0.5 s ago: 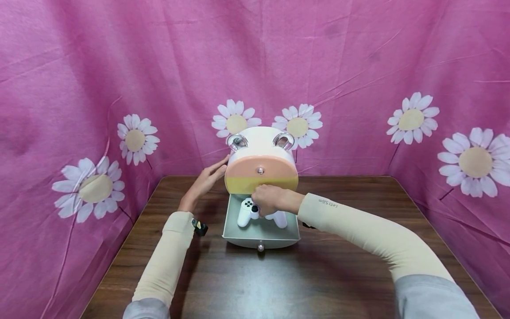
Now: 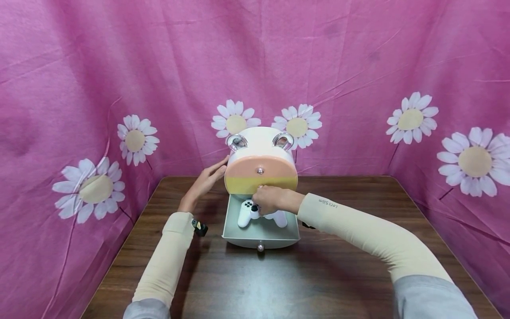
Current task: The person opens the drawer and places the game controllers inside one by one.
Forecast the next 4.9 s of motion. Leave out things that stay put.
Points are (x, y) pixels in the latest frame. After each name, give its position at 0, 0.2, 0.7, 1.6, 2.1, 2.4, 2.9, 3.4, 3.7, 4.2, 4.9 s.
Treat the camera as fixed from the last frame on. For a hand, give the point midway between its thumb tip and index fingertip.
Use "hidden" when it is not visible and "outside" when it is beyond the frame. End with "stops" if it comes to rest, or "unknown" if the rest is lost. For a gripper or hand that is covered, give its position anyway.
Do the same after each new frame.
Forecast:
pale green drawer: (261, 227) (261, 227) (261, 227) (261, 227) (261, 227) (261, 227) (261, 226) (261, 226) (261, 226) (261, 218) (263, 215)
right hand: (265, 214) (265, 214) (264, 213) (266, 209) (270, 231) (271, 243) (269, 255) (268, 257) (268, 256) (269, 245) (270, 238)

